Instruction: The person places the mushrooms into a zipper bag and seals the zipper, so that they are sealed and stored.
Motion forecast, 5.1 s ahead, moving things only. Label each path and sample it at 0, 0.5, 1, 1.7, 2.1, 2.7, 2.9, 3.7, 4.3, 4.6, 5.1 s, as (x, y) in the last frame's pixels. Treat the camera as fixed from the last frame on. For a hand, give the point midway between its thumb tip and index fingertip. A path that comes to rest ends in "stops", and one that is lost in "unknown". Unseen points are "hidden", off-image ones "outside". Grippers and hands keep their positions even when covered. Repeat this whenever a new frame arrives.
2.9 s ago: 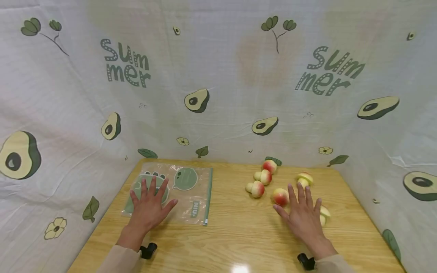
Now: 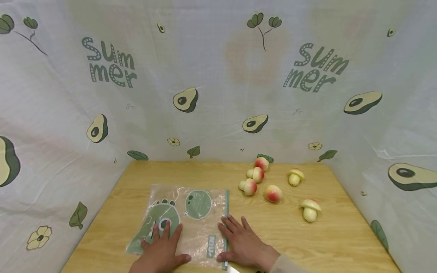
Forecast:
left hand: (185, 246) (185, 246) (186, 243) (223, 213) (234, 214) (230, 214) (226, 213) (222, 211) (215, 215) (208, 217) (206, 212)
right hand: (218, 244) (218, 243) (225, 237) (237, 229) (235, 229) (235, 231) (235, 230) (223, 222) (224, 229) (224, 231) (224, 235)

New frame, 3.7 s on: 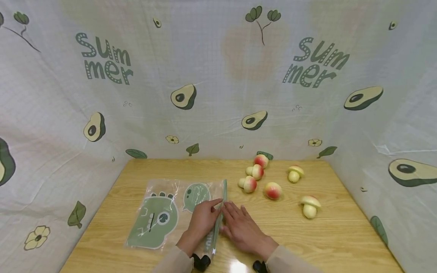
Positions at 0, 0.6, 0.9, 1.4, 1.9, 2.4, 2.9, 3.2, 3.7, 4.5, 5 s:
left hand: (221, 209) (214, 213) (207, 215) (205, 210) (213, 209) (208, 208) (214, 211) (211, 206) stops
right hand: (223, 220) (224, 226) (223, 229) (224, 233) unknown

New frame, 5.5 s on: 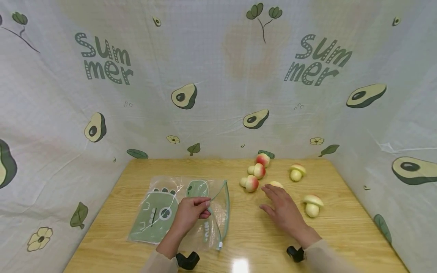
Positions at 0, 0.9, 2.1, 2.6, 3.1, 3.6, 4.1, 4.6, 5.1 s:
toy mushroom with red-tinged yellow cap: (313, 206) (313, 206) (312, 205) (312, 205) (309, 203) (304, 199) (297, 195) (285, 193) (264, 193)
right hand: (264, 200) (310, 203) (315, 208) (315, 208) (313, 207) (308, 203) (301, 199) (288, 197) (265, 197)

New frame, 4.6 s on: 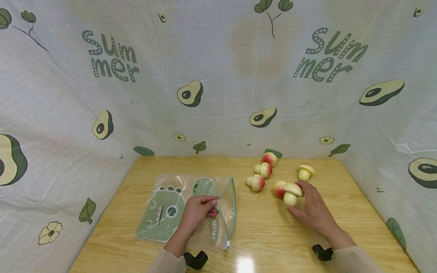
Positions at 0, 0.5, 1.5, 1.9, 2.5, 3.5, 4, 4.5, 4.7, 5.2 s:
clear zipper bag with green dinosaur print: (190, 210) (192, 209) (201, 209) (207, 206) (210, 206) (208, 204) (208, 203) (206, 203) stops
toy mushroom with red-tinged yellow cap: (292, 193) (270, 193) (239, 202) (237, 206) (231, 203) hidden hidden hidden hidden hidden
left hand: (218, 203) (219, 200) (228, 199) (231, 199) (228, 198) (229, 200) (227, 198) (226, 197) stops
right hand: (295, 198) (272, 198) (239, 207) (239, 210) (234, 207) (227, 205) (227, 207) (235, 208) (243, 206) (276, 190)

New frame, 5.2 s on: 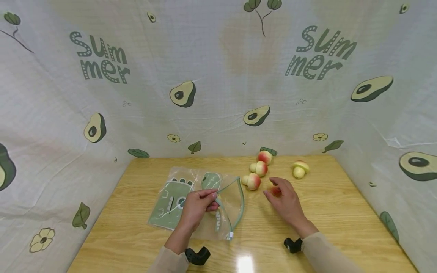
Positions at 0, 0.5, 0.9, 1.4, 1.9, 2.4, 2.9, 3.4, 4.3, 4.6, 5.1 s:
toy mushroom with red-tinged yellow cap: (276, 189) (276, 189) (276, 188) (276, 188) (276, 189) (276, 188) (274, 189) (274, 188) (254, 194) (241, 200) (230, 201)
right hand: (271, 188) (283, 181) (283, 183) (281, 188) (280, 192) (280, 188) (277, 189) (277, 189) (256, 194) (243, 202) (231, 204)

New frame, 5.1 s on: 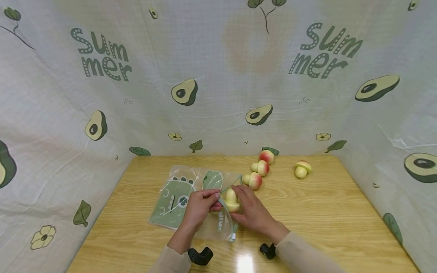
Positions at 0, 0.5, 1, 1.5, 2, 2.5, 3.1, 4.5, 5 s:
toy mushroom with red-tinged yellow cap: (253, 180) (253, 180) (253, 180) (253, 180) (253, 180) (253, 180) (253, 180) (250, 187) (242, 187)
right hand: (233, 204) (229, 204) (229, 205) (230, 205) (228, 206) (229, 204) (251, 189) (253, 189) (243, 185)

